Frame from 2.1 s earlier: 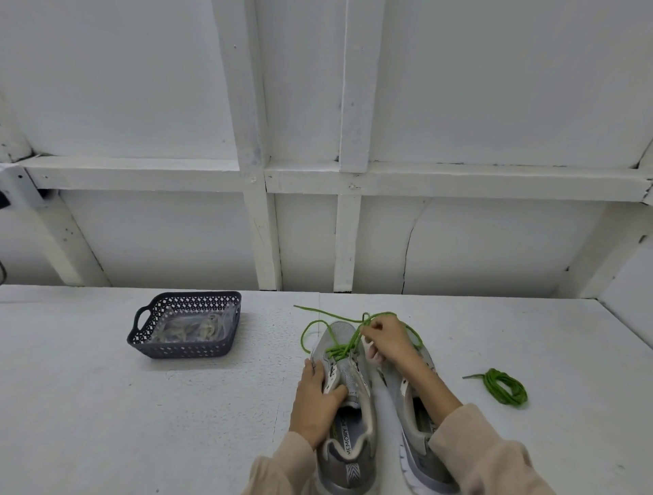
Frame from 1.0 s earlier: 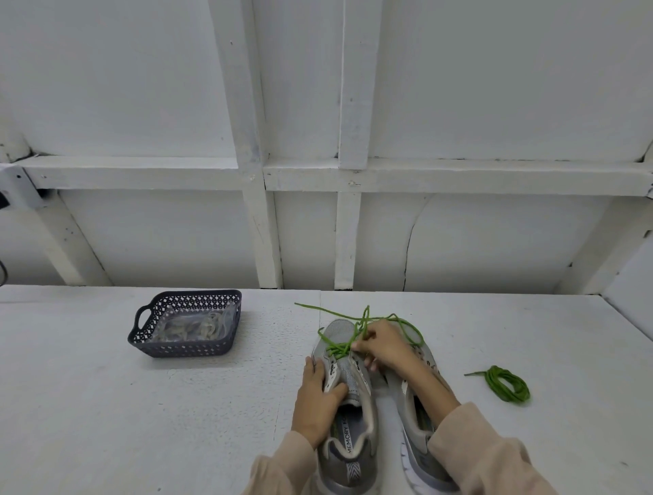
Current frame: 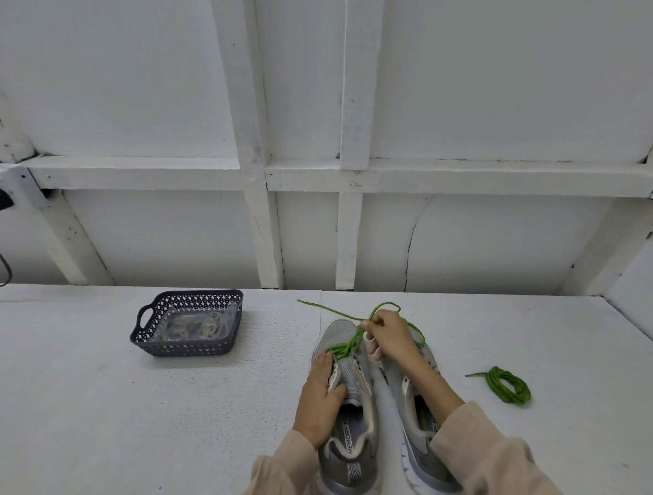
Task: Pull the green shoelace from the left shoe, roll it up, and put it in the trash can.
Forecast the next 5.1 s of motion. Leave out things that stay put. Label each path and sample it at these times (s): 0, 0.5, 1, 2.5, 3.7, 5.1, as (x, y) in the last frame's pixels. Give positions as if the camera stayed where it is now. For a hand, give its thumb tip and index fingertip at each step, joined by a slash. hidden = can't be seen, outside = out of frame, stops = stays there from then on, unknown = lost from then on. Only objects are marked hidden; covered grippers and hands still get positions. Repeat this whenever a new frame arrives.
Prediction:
left hand: (343, 381)/(330, 349) (345, 366)/(335, 348) (328, 345)/(329, 346) (315, 339)/(315, 341) (332, 349)/(326, 356) (330, 348)/(327, 352)
right hand: (362, 322)/(375, 330) (357, 335)/(370, 352) (340, 367)/(362, 345) (344, 371)/(364, 345) stops

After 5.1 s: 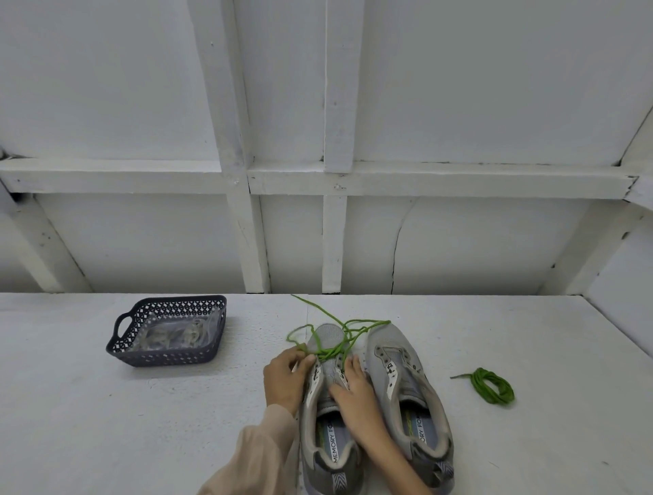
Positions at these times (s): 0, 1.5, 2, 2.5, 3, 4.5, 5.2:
green shoelace: (338, 340) (328, 343) stops
left hand: (316, 354)/(312, 358) (315, 350)/(307, 352) (314, 352)/(310, 357) (305, 342)/(301, 341) (307, 349)/(306, 357) (326, 392)/(305, 358) (325, 391)/(308, 356)
right hand: (329, 377)/(350, 350) (329, 379)/(350, 349) (331, 380)/(351, 350) (329, 379)/(350, 349) (330, 379)/(351, 351) (349, 341)/(336, 333) (342, 354)/(339, 347)

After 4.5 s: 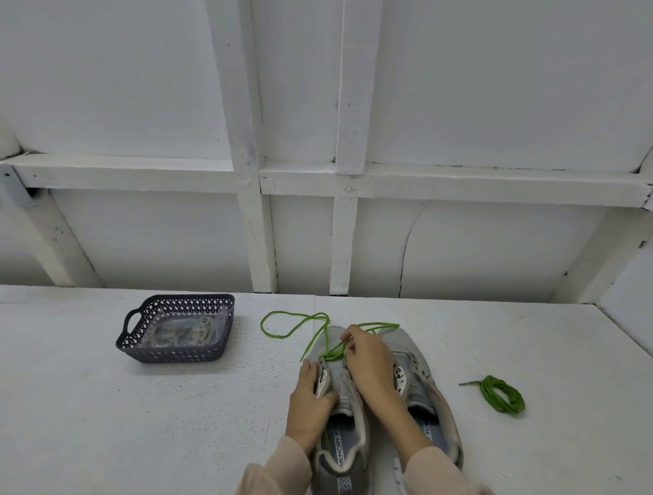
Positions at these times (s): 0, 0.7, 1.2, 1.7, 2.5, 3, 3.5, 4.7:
green shoelace: (332, 345) (332, 344) (330, 342) (334, 339) (341, 338) (345, 336) (350, 336) (355, 332)
right hand: (357, 344)/(344, 336) (350, 357)/(346, 350) (347, 358)/(350, 351) (349, 343)/(357, 347) (350, 334)/(356, 340) (358, 315)/(367, 325) (343, 354)/(357, 354) (350, 344)/(358, 351)

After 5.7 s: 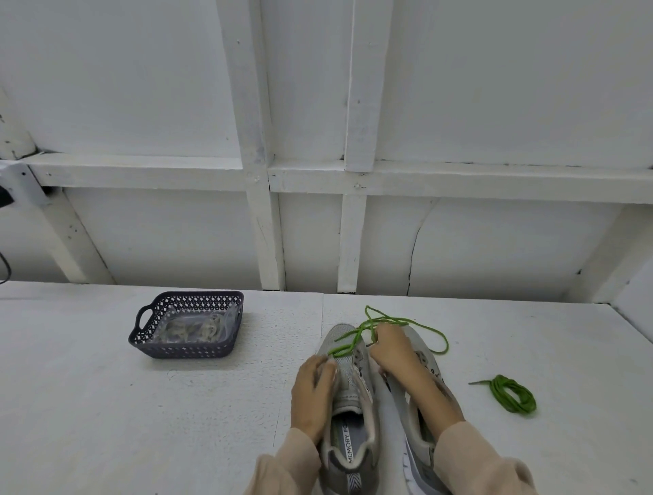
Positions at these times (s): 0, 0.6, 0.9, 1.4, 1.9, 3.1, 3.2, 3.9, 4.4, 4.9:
green shoelace: (367, 327) (368, 327) (366, 328) (366, 333) (364, 337) (357, 342) (357, 343) (363, 341) stops
left hand: (333, 363)/(329, 353) (326, 344)/(323, 344) (319, 338)/(318, 342) (328, 347)/(325, 349) (323, 351)/(323, 352) (302, 335)/(304, 335) (307, 337)/(307, 338) (317, 336)/(314, 344) (331, 348)/(325, 344) (325, 347)/(325, 349)
right hand: (380, 343)/(377, 347) (344, 369)/(347, 349) stops

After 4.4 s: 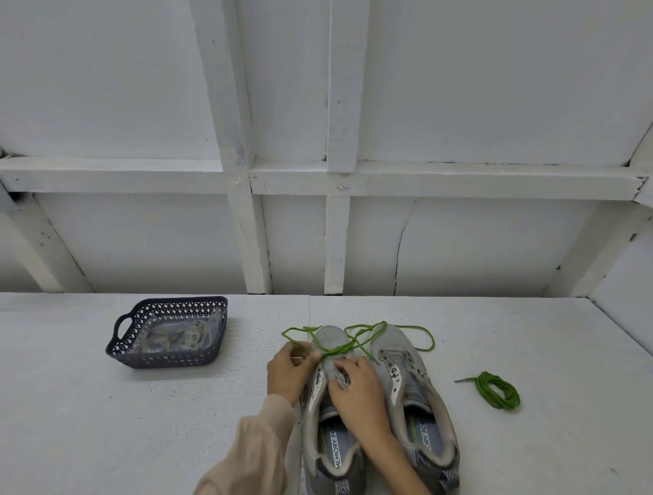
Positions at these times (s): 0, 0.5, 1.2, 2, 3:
green shoelace: (350, 343) (348, 342) (345, 343) (337, 345) (320, 341)
left hand: (317, 352)/(311, 348) (312, 351)/(312, 353) (315, 354)/(311, 355) (314, 353)/(308, 359) (289, 327)/(290, 333)

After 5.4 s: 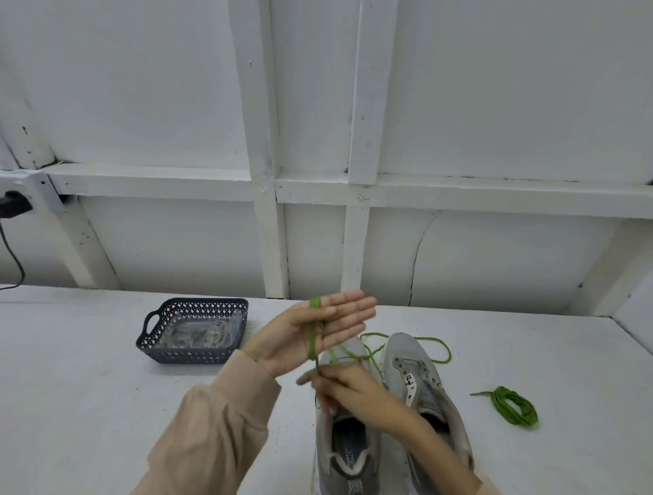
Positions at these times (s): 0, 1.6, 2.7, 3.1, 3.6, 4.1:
green shoelace: (318, 349) (333, 350) (323, 345) (321, 344) (325, 351) (326, 340)
left hand: (342, 313)/(368, 299) (348, 302)/(382, 310) (324, 287)/(382, 325) (332, 292)/(379, 327) (351, 328)/(378, 346) (342, 309)/(365, 316)
right hand: (310, 387)/(299, 396) (337, 364)/(347, 377) (347, 330)/(338, 342) (348, 341)/(333, 348) (333, 326)/(342, 334) (329, 330)/(334, 335)

